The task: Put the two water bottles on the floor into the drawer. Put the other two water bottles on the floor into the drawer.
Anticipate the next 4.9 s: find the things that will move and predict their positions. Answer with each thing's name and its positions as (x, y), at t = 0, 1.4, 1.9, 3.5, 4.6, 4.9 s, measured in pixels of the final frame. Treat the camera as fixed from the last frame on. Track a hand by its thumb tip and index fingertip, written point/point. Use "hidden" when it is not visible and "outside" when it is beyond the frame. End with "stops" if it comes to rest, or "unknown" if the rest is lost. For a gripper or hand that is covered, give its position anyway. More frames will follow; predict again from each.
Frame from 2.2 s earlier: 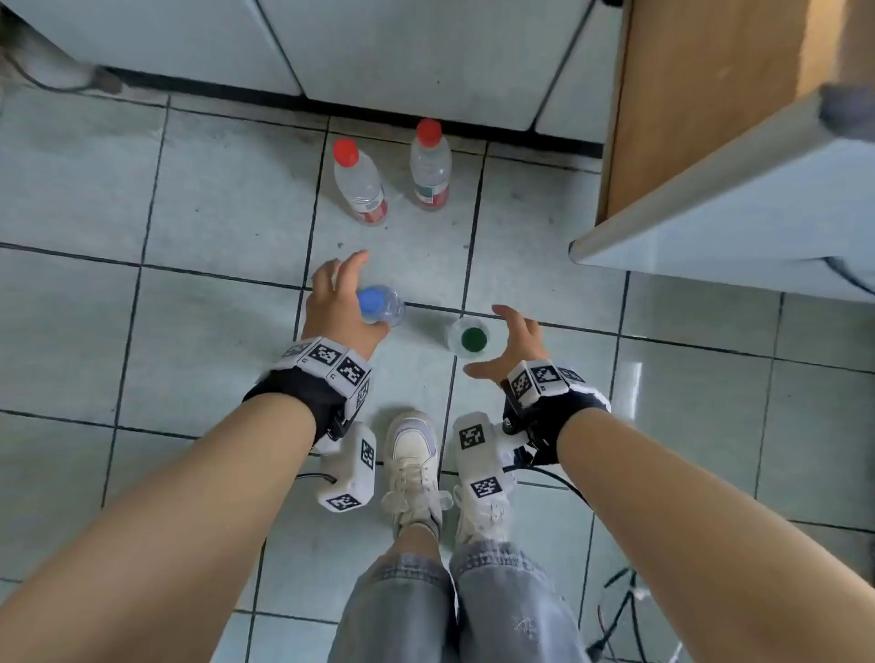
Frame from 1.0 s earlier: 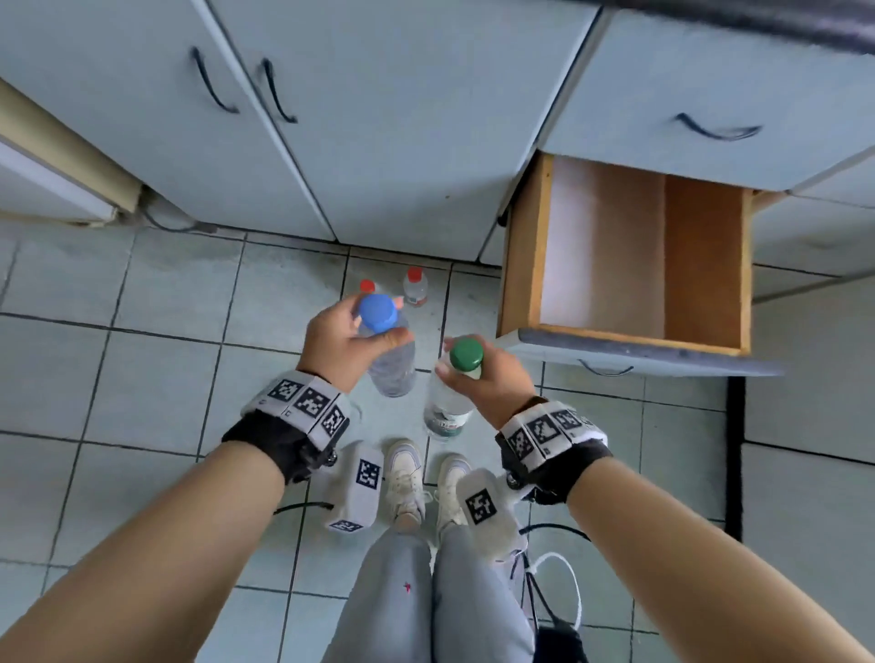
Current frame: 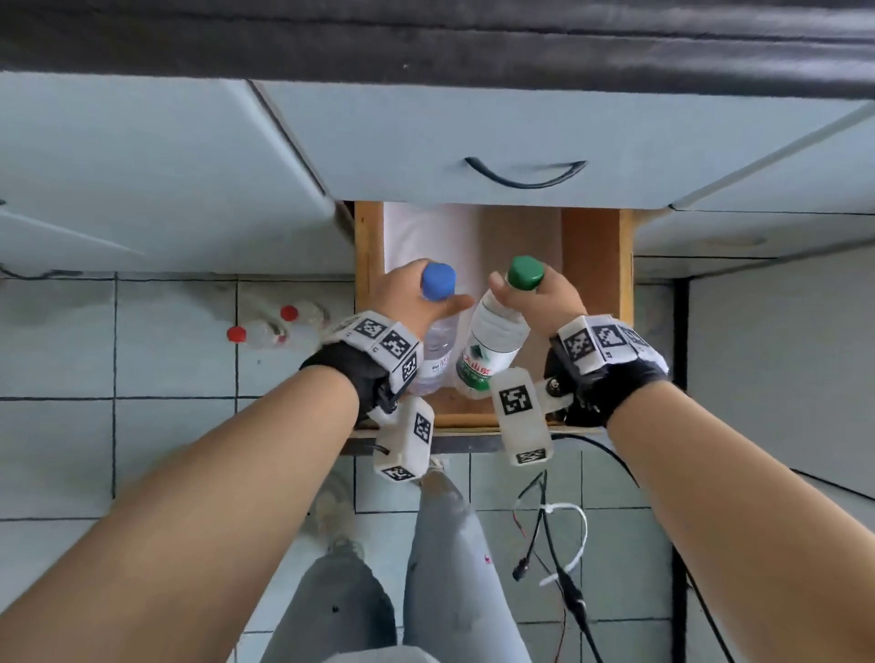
clear bottle with light blue cap: (433, 335) (407, 285) (411, 273) stops
green-capped water bottle: (495, 332) (446, 302) (486, 313) stops
green-capped water bottle: hidden hidden hidden (189, 412) outside (342, 492)
red-capped water bottle: (257, 334) (257, 334) (257, 334) (250, 343) (64, 508) (482, 404)
left hand: (491, 295)/(453, 287) (435, 320)/(431, 310) (294, 387)/(313, 345) (187, 426)/(166, 425) outside (381, 457)/(345, 386)
right hand: (487, 275)/(501, 273) (441, 316)/(438, 289) (273, 358)/(266, 346) (238, 354)/(237, 344) outside (453, 405)/(502, 327)

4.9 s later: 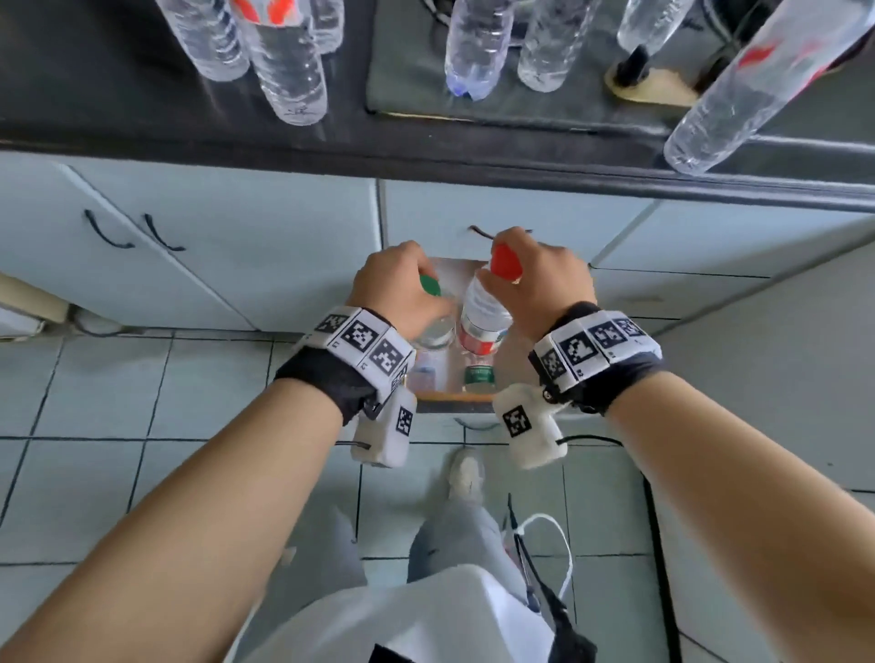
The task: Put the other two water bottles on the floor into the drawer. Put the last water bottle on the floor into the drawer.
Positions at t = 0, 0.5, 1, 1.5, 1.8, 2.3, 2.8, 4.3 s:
green-capped water bottle: (433, 314) (505, 335) (475, 346) (458, 346) (457, 326) stops
red-capped water bottle: (487, 306) (535, 335) (510, 343) (500, 337) (521, 337) stops
red-capped water bottle: (329, 359) (329, 359) (329, 359) (329, 359) (329, 359) (329, 359) (329, 359) (399, 315)
left hand: (450, 297)/(434, 277) (507, 323)/(498, 311) (483, 321)/(478, 314) (456, 324)/(458, 308) (464, 327)/(466, 320) (317, 332)/(322, 332) (234, 406)/(242, 402) (407, 300)/(407, 292)
right hand: (480, 269)/(495, 252) (542, 313)/(544, 310) (509, 314)/(515, 312) (506, 338)/(500, 328) (477, 331)/(467, 327) (338, 330)/(327, 333) (312, 370)/(318, 355) (379, 304)/(384, 290)

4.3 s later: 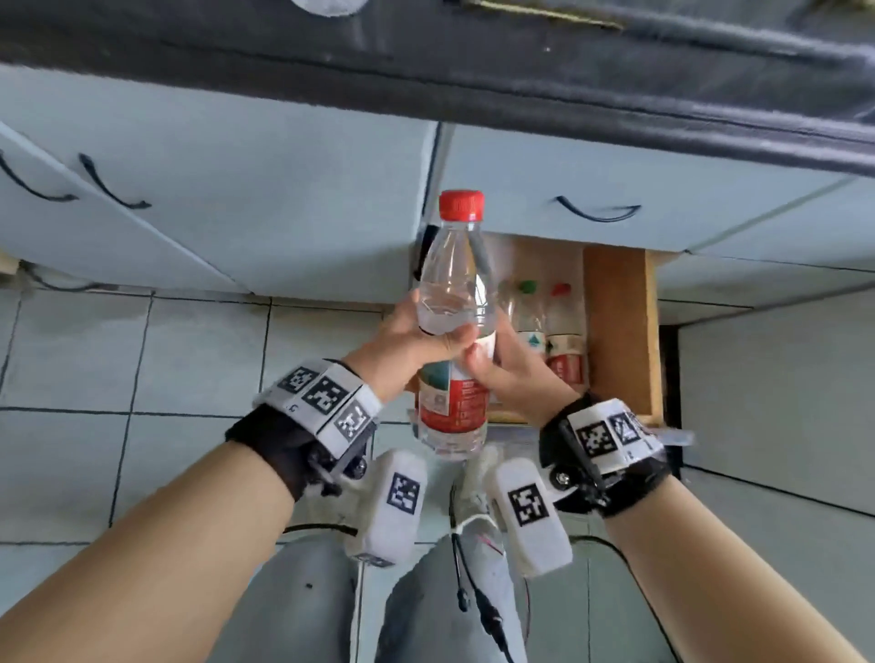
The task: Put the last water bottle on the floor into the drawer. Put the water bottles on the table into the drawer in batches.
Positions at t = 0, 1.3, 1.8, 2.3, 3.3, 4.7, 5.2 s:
green-capped water bottle: (505, 301) (505, 301) (493, 321) (484, 338) (483, 335) (492, 331) (492, 331)
red-capped water bottle: (455, 325) (523, 324) (526, 325) (520, 334) (521, 349) stops
right hand: (453, 339)/(443, 299) (505, 328)/(516, 346) (512, 343)/(518, 345) (507, 350)/(532, 334) (518, 368)/(534, 364) (723, 121)/(741, 127) outside

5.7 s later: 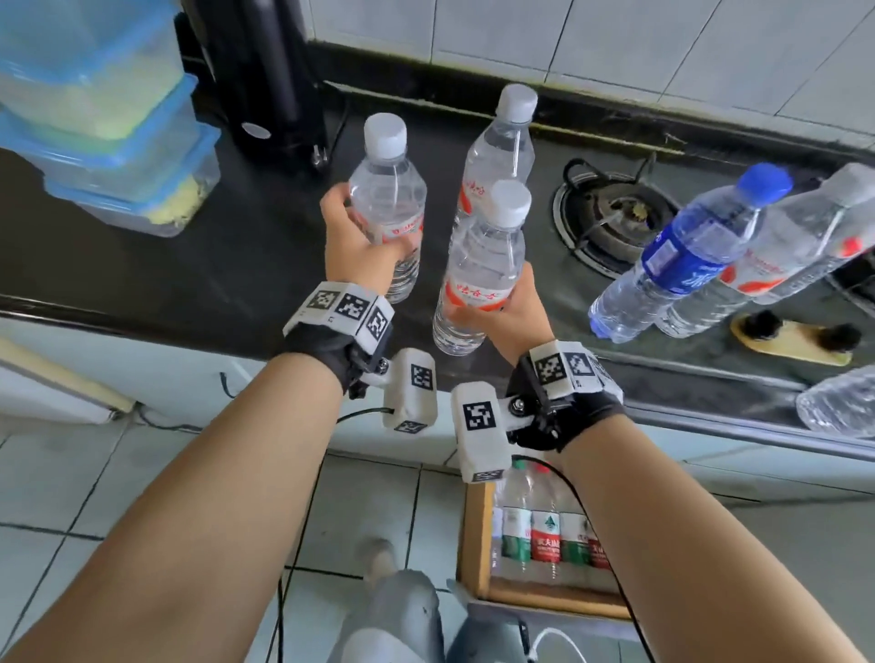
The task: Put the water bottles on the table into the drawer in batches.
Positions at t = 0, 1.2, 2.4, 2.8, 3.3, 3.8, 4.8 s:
white-capped water bottle: (387, 212) (567, 518) (518, 510) stops
white-capped water bottle: (481, 271) (608, 519) (556, 517) stops
white-capped water bottle: (495, 164) (495, 164) (495, 164) (495, 164) (508, 197) (670, 343) (697, 529)
blue-label water bottle: (688, 254) (688, 254) (688, 254) (688, 254) (689, 255) (714, 355) (612, 512)
left hand: (419, 233)/(357, 185) (591, 526)/(557, 474) (537, 435)/(546, 438) (489, 257)/(455, 242) (526, 224)/(480, 194) (608, 346)/(566, 294) (597, 524)/(564, 509)
right hand: (437, 310)/(478, 265) (591, 534)/(591, 513) (592, 456)/(578, 460) (641, 318)/(687, 298) (628, 290)/(679, 261) (684, 409)/(684, 349) (602, 534)/(622, 521)

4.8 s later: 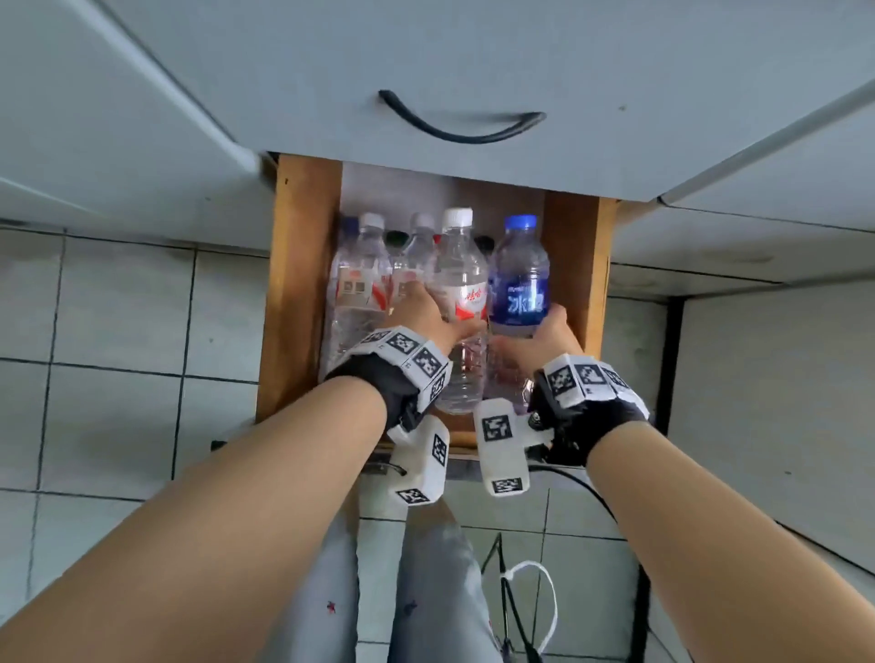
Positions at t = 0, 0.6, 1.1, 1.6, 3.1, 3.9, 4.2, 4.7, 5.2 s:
white-capped water bottle: (461, 303) (487, 320) stops
white-capped water bottle: hidden hidden hidden hidden (435, 300) (438, 321) stops
left hand: (481, 318)/(438, 298) (472, 327)/(468, 329) unknown
right hand: (492, 333)/(538, 313) (523, 330)/(521, 314) unknown

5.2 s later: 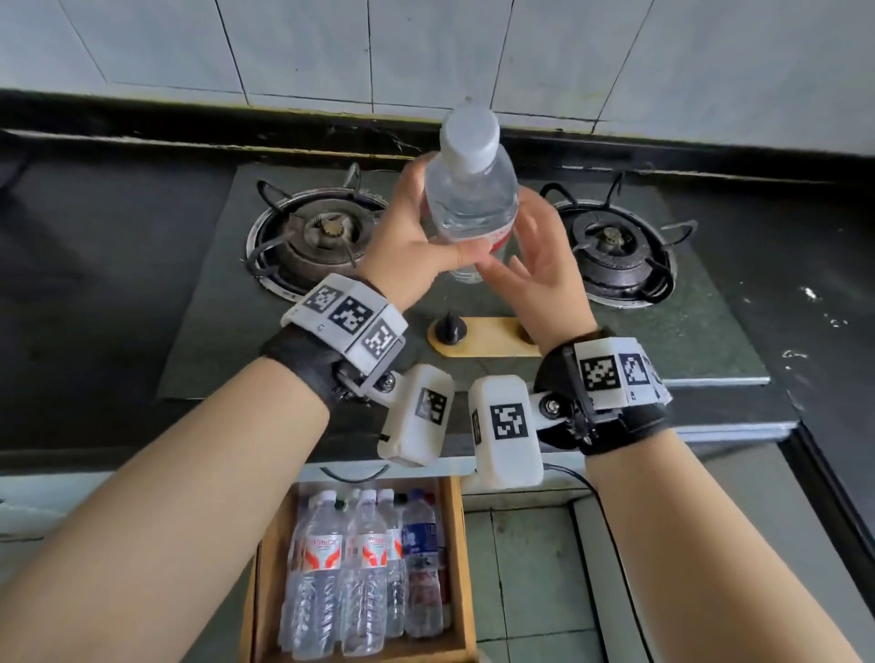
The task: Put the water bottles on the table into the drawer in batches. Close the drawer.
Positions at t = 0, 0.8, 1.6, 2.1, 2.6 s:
white-capped water bottle: (472, 198) (375, 567) (405, 547) (399, 569) (399, 569)
left hand: (501, 243)/(458, 167) (372, 599)/(364, 514) (303, 619)/(251, 564) outside/(265, 647) outside
right hand: (473, 262)/(498, 201) (339, 617)/(382, 529) (387, 556)/(414, 541) outside/(378, 662) outside

